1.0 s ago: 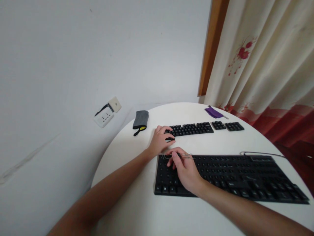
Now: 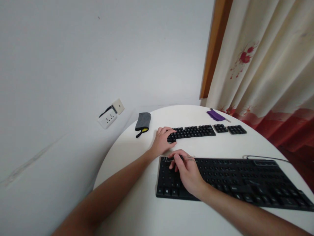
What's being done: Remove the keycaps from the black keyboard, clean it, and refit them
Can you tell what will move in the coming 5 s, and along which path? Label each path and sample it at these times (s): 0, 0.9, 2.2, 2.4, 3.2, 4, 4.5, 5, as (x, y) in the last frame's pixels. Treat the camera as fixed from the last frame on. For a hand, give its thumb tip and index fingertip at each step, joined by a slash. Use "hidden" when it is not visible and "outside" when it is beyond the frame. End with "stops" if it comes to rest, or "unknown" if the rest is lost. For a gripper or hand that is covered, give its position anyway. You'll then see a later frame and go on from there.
wire keycap puller: (181, 157) (188, 173) (206, 155) (205, 156) (205, 154) (203, 157) (200, 161) (199, 163)
black keycap: hidden (179, 185) (191, 159) (190, 159) hidden (175, 134) (179, 144) (176, 141)
left hand: (174, 142)/(176, 132) (177, 143)/(180, 145) (190, 164)/(193, 154) (189, 164)/(191, 157) (189, 158)/(193, 157) (177, 133)/(178, 130) (183, 145)/(183, 144) (181, 142)/(180, 141)
right hand: (174, 154)/(169, 157) (175, 175)/(182, 181) (196, 150)/(198, 160) (195, 152)/(197, 163) (196, 148)/(191, 154) (195, 152)/(191, 160) (192, 157)/(188, 164) (191, 159)/(187, 165)

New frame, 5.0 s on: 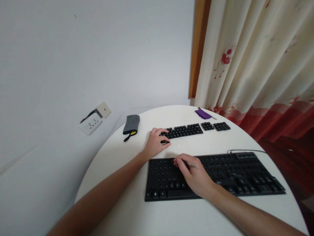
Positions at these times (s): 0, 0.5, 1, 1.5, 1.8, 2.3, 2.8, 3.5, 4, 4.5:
wire keycap puller: (185, 163) (186, 165) (186, 165) (191, 159) (187, 158) (183, 173) (181, 179) (184, 168) (195, 153) (196, 155)
black keycap: hidden hidden hidden (172, 187) (172, 187) (172, 187) (173, 186) (174, 186) (181, 155) (182, 155)
left hand: (170, 143)/(169, 143) (168, 142)/(169, 134) (167, 139)/(169, 134) (157, 132)/(160, 135) (165, 140)/(167, 143) (170, 145)/(171, 147) (170, 145)/(172, 147) (169, 144)/(171, 146) (184, 152)/(188, 156) (183, 159)/(185, 152)
right hand: (177, 160)/(174, 166) (178, 161)/(174, 168) (178, 162)/(175, 168) (183, 154)/(180, 160) (182, 155)/(181, 158) (170, 175)/(178, 183) (171, 178)/(181, 188) (174, 163)/(176, 175) (187, 148)/(187, 157) (187, 150)/(187, 159)

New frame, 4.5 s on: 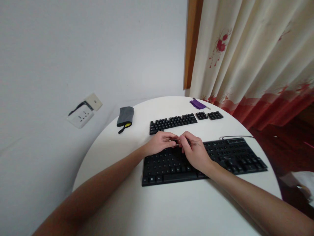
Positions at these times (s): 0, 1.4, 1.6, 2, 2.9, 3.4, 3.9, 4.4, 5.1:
wire keycap puller: (189, 142) (189, 138) (189, 139) (188, 141) (185, 144) (185, 144) (186, 142) (183, 149) (177, 163)
black keycap: (176, 142) (168, 128) (164, 126) (165, 132) stops
left hand: (177, 146)/(179, 141) (171, 130)/(172, 126) (168, 126)/(168, 124) (170, 135)/(169, 134) (167, 132)/(167, 119) (166, 132)/(167, 120) (166, 133)/(167, 120) (172, 144)/(178, 145) (175, 145)/(179, 147)
right hand: (181, 137)/(181, 146) (184, 134)/(184, 143) (183, 135)/(184, 144) (181, 137)/(181, 146) (179, 140)/(180, 148) (178, 140)/(179, 149) (179, 139)/(179, 147) (173, 148)/(181, 158) (166, 169)/(176, 172)

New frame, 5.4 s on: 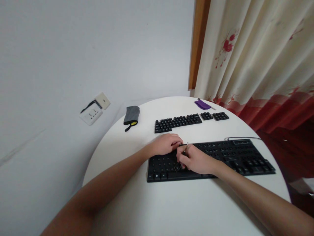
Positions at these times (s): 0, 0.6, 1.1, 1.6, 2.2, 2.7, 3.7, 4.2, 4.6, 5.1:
wire keycap puller: (184, 153) (184, 161) (188, 149) (196, 137) (192, 140) (192, 140) (195, 139) (201, 134) stops
black keycap: (179, 168) (178, 166) (178, 165) (184, 142) (181, 142) (182, 143) (184, 146) (183, 147) (182, 148) (181, 149)
left hand: (180, 144)/(182, 147) (180, 144)/(183, 146) (179, 145)/(182, 147) (180, 144)/(186, 140) (182, 147)/(182, 144) (182, 147)/(183, 146) (183, 151)/(185, 148) (183, 149)/(191, 146) (182, 150)/(187, 154) (180, 147)/(182, 153)
right hand: (179, 157)/(183, 164) (176, 163)/(184, 169) (178, 155)/(184, 158) (189, 128)/(188, 140) (184, 134)/(184, 144) (184, 135)/(185, 145) (187, 132)/(187, 145) (200, 124)/(196, 132) stops

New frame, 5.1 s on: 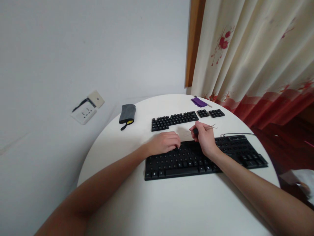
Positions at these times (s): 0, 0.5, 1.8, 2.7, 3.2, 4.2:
wire keycap puller: (197, 131) (187, 140) (190, 137) stops
black keycap: (178, 147) (176, 141) (173, 122) (171, 128) stops
left hand: (177, 145)/(179, 150) (176, 142)/(177, 145) (175, 129)/(176, 125) (173, 130)/(172, 130) (172, 130)/(173, 124) (171, 129)/(174, 120)
right hand: (195, 121)/(191, 129) (180, 141)/(180, 144) (183, 135)/(182, 137) (187, 132)/(187, 138) (186, 134)/(187, 140) (185, 134)/(187, 141)

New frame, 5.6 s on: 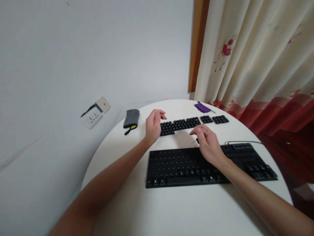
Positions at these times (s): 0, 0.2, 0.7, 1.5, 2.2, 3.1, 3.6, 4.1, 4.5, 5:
wire keycap puller: (199, 139) (204, 136) (201, 137) (189, 157) (189, 161) (191, 163) (190, 165) (190, 161) (192, 156) (201, 138)
black keycap: (182, 174) (182, 174) (182, 174) (182, 174) (182, 174) (182, 174) (182, 174) (182, 174) (182, 170) (186, 142)
left hand: (158, 111)/(165, 115) (180, 133)/(182, 140) (187, 146)/(185, 152) (183, 151)/(182, 153) (184, 151)/(179, 153) (187, 147)/(183, 153) (187, 147)/(184, 153) (186, 148)/(182, 153) (184, 149)/(185, 153) (191, 152)/(192, 139)
right hand: (198, 128)/(191, 135) (201, 124)/(196, 135) (198, 127)/(197, 137) (182, 152)/(185, 162) (176, 160)/(185, 172) (184, 167)/(190, 171) (182, 168)/(187, 174) (180, 165)/(187, 169) (180, 156)/(187, 161) (194, 130)/(194, 139)

